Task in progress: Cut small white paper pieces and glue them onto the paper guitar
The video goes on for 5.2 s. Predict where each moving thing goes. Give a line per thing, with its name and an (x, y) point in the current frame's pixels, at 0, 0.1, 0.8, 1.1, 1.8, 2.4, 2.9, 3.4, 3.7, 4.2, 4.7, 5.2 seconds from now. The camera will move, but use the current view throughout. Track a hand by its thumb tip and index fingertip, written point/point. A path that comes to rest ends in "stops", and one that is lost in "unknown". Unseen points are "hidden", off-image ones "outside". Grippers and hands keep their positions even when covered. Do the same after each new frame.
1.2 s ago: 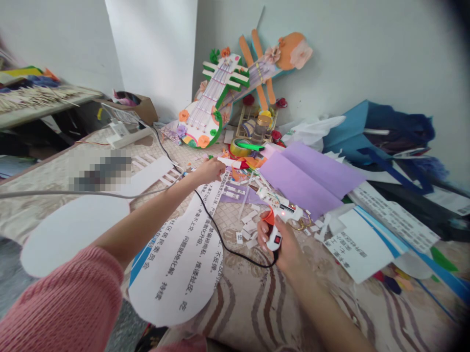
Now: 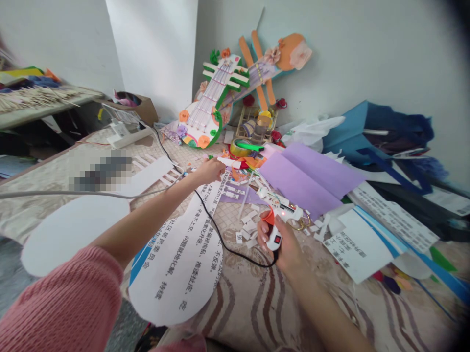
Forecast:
white and orange hot glue gun: (280, 216) (280, 216) (280, 215) (280, 215) (281, 216) (280, 215) (286, 216) (289, 216) (288, 215) (283, 220) (272, 224) (271, 225)
small white paper piece: hidden hidden hidden hidden hidden hidden hidden hidden hidden (237, 201) (229, 198) (229, 197)
left hand: (218, 179)/(221, 176) (218, 179)/(221, 177) (218, 179)/(220, 177) (218, 179)/(220, 177) (218, 180)/(221, 177) (218, 180)/(222, 173) (241, 217)/(246, 216) (242, 220)/(250, 217) (242, 219)/(249, 217) (237, 211)/(236, 203) (231, 206)/(230, 196) (229, 204)/(230, 195)
right hand: (274, 216)/(264, 219) (274, 216)/(264, 219) (274, 216)/(264, 219) (273, 216)/(264, 219) (274, 216)/(264, 219) (275, 217)/(264, 219) (282, 217)/(270, 218) (286, 217)/(272, 218) (285, 217)/(272, 218) (272, 224)/(262, 225) (259, 233)/(252, 231) (259, 232)/(257, 244)

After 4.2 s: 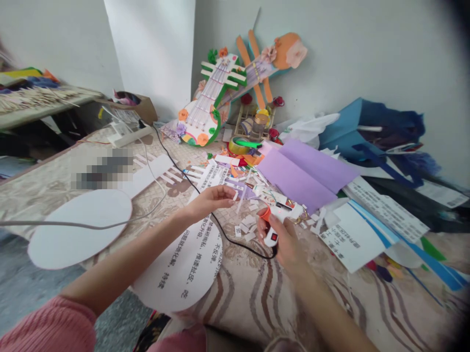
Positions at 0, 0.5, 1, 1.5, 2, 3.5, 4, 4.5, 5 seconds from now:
white and orange hot glue gun: (279, 212) (269, 216) stops
small white paper piece: (236, 196) (228, 192) (228, 191) (228, 193) (228, 193) (205, 174) (200, 178) (200, 180) (202, 182)
left hand: (236, 205)/(235, 198) (230, 199)/(229, 190) (228, 197)/(229, 189) (228, 199)/(230, 190) (227, 199)/(229, 190) (203, 178)/(206, 173) (201, 182)/(203, 179) (199, 186)/(202, 181) (197, 183)/(203, 181)
right hand: (268, 216)/(260, 217) (257, 224)/(250, 224) (256, 223)/(255, 235) (257, 222)/(258, 242) (257, 222)/(258, 242) (257, 222)/(252, 228) (262, 220)/(253, 224) (259, 222)/(251, 226) (258, 222)/(249, 227)

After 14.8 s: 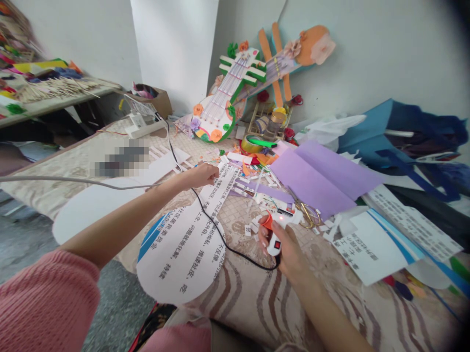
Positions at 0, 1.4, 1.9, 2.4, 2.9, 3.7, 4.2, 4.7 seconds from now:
white and orange hot glue gun: (281, 215) (281, 215) (281, 215) (281, 216) (281, 215) (280, 215) (287, 217) (303, 214)
left hand: (211, 182)/(215, 181) (211, 183)/(215, 181) (211, 182)/(215, 181) (211, 182)/(215, 181) (211, 182)/(215, 181) (211, 183)/(216, 180) (231, 194)/(234, 189) (252, 220)/(260, 216)
right hand: (271, 222)/(261, 224) (271, 222)/(261, 223) (270, 222)/(261, 223) (271, 221)/(261, 223) (270, 222)/(261, 223) (270, 222)/(261, 224) (277, 220)/(268, 220) (298, 216)/(284, 216)

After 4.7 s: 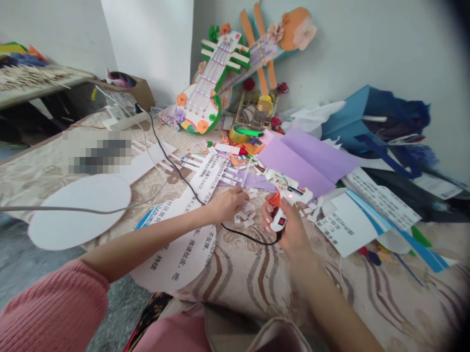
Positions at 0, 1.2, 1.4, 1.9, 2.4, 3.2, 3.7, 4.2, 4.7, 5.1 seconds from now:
white and orange hot glue gun: (285, 197) (267, 204) (267, 203) (267, 206) (267, 206) (265, 206) (264, 207) (266, 207) (264, 205) (268, 203)
small white paper piece: hidden (230, 183) (228, 180) (227, 179) (227, 179) (226, 180) (226, 180) (227, 180) (220, 174) (210, 166)
left hand: (241, 208)/(248, 204) (231, 193)/(233, 180) (230, 191)/(231, 177) (229, 190)/(230, 176) (229, 189)/(231, 176) (227, 188)/(229, 177) (226, 188)/(230, 178) (226, 188)/(230, 178) (220, 180)/(223, 170) (207, 171)/(213, 167)
right hand: (280, 198)/(269, 200) (258, 209)/(251, 211) (257, 209)/(250, 211) (256, 211)/(255, 226) (256, 211)/(257, 230) (255, 212)/(255, 232) (254, 212)/(254, 232) (255, 212)/(255, 232) (255, 211)/(249, 220) (258, 207)/(250, 210)

